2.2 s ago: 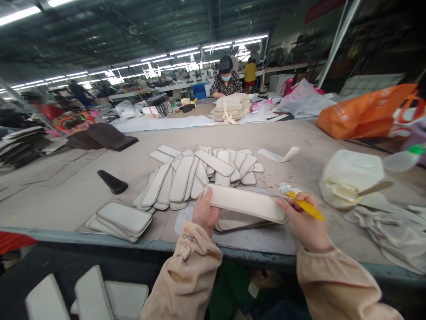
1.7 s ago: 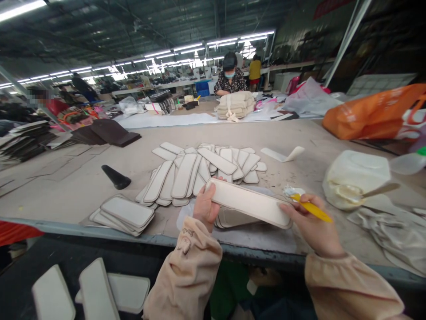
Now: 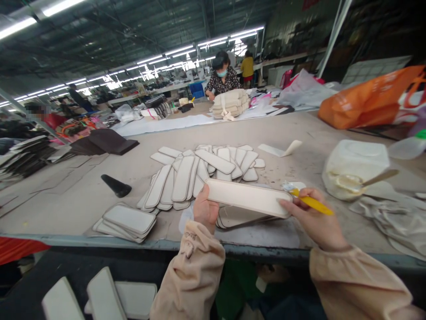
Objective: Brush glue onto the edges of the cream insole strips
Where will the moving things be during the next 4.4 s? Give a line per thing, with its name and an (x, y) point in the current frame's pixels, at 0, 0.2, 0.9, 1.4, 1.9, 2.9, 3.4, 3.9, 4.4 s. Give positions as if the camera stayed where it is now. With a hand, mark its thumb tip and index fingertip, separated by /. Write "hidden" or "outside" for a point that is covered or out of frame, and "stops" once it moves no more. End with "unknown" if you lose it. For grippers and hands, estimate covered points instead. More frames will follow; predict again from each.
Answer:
yellow-handled glue brush: (308, 201) (307, 201) (307, 200) (309, 197) (268, 201) (305, 204) (313, 209) (317, 211) (400, 209)
cream insole strip with dark edging: (248, 197) (247, 198) (249, 198) (248, 200) (244, 210) (243, 207) (244, 200) (240, 197) hidden
left hand: (207, 184)/(211, 181) (207, 185)/(210, 182) (203, 185)/(209, 182) (215, 189)/(216, 192) (220, 204)/(217, 210) (219, 193)/(215, 193) (211, 184)/(210, 186) (241, 199)/(241, 196) unknown
right hand: (282, 200)/(298, 197) (282, 201)/(298, 197) (280, 200)/(299, 197) (286, 198)/(300, 196) (257, 209)/(259, 206) (287, 207)/(298, 203) (292, 207)/(305, 208) (300, 206)/(311, 208) (405, 198)/(372, 199)

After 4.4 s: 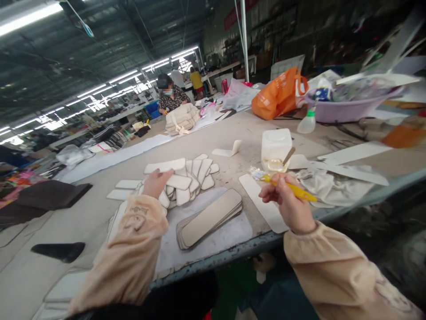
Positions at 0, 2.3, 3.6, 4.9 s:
yellow-handled glue brush: (283, 185) (304, 163) (227, 192) (240, 187)
right hand: (280, 177)/(271, 181) (295, 159)/(292, 166) (222, 191)/(226, 206) (236, 185)/(240, 201)

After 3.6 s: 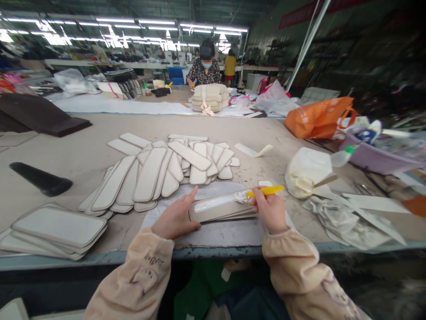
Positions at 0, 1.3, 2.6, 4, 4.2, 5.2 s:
yellow-handled glue brush: (260, 192) (275, 192) (237, 199) (247, 201) (282, 187) (372, 191)
thin cream lining strip: (254, 153) (254, 153) (254, 153) (254, 153) (254, 153) (268, 147)
left hand: (199, 224)/(197, 187) (198, 221)/(199, 189) (198, 224)/(196, 186) (198, 221)/(198, 188) (198, 224)/(197, 191) (279, 155)/(274, 150)
right hand: (255, 188)/(252, 205) (271, 188)/(269, 205) (232, 195)/(230, 212) (244, 195)/(242, 209) (282, 181)/(274, 185) (405, 191)/(380, 189)

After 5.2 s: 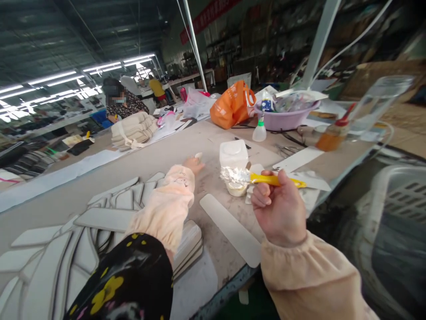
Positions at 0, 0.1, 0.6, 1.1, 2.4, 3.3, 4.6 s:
yellow-handled glue brush: (263, 179) (264, 177) (197, 215) (193, 220) (192, 223) (191, 222) (165, 266)
thin cream lining strip: (198, 156) (189, 153) (130, 235) (145, 271) (156, 272) stops
left hand: (205, 163)/(201, 159) (194, 155)/(190, 151) (85, 250)/(68, 241) outside/(88, 317) outside/(108, 305) outside/(112, 308) (117, 316)/(114, 306)
right hand: (283, 167)/(267, 174) (282, 167)/(267, 173) (184, 230)/(189, 215) (177, 238)/(187, 221) (182, 237)/(186, 224) (184, 235)/(185, 224) (159, 283)/(158, 275)

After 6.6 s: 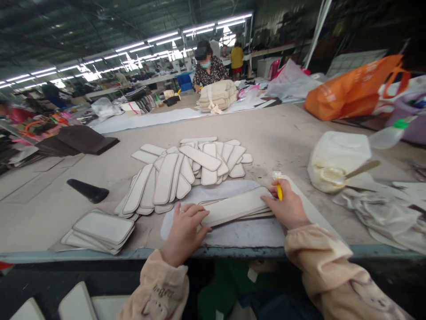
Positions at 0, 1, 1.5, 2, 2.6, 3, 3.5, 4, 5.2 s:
yellow-handled glue brush: (279, 188) (281, 185) (305, 174) (312, 167) (313, 166) (309, 166) (311, 166) (310, 167) (321, 165)
beige insole base with dark edging: (234, 206) (235, 206) (242, 197) (250, 207) (254, 210) (253, 209) (255, 214) (259, 212) (264, 216)
thin cream lining strip: (234, 205) (235, 206) (242, 196) (250, 207) (254, 210) (254, 209) (256, 214) (259, 212) (264, 216)
left hand: (209, 225)/(211, 214) (208, 217)/(205, 213) (224, 210)/(224, 185) (236, 225)/(234, 214) (240, 232)/(238, 220) (242, 233)/(239, 221) (245, 240)/(245, 224) (245, 240)/(249, 230) (248, 255)/(259, 235)
right hand: (265, 195)/(271, 185) (263, 192)/(274, 182) (273, 182)/(302, 171) (284, 172)/(312, 164) (283, 172)/(312, 164) (280, 173)/(309, 163) (282, 173)/(310, 163) (281, 174)/(310, 163) (289, 173)/(319, 162)

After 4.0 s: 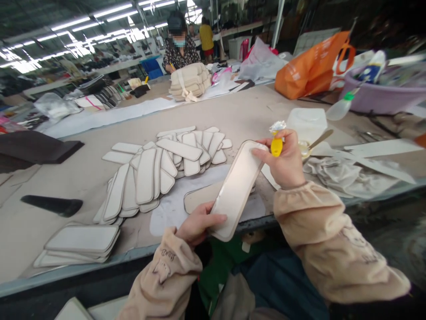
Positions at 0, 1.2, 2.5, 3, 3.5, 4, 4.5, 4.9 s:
yellow-handled glue brush: (277, 141) (285, 138) hidden hidden (254, 169) (216, 189) (205, 194) (245, 175)
beige insole base with dark edging: (238, 190) (241, 193) outside outside outside stops
thin cream lining strip: (238, 190) (241, 193) outside outside outside stops
left hand: (229, 218)/(233, 209) (231, 230)/(241, 211) outside unknown

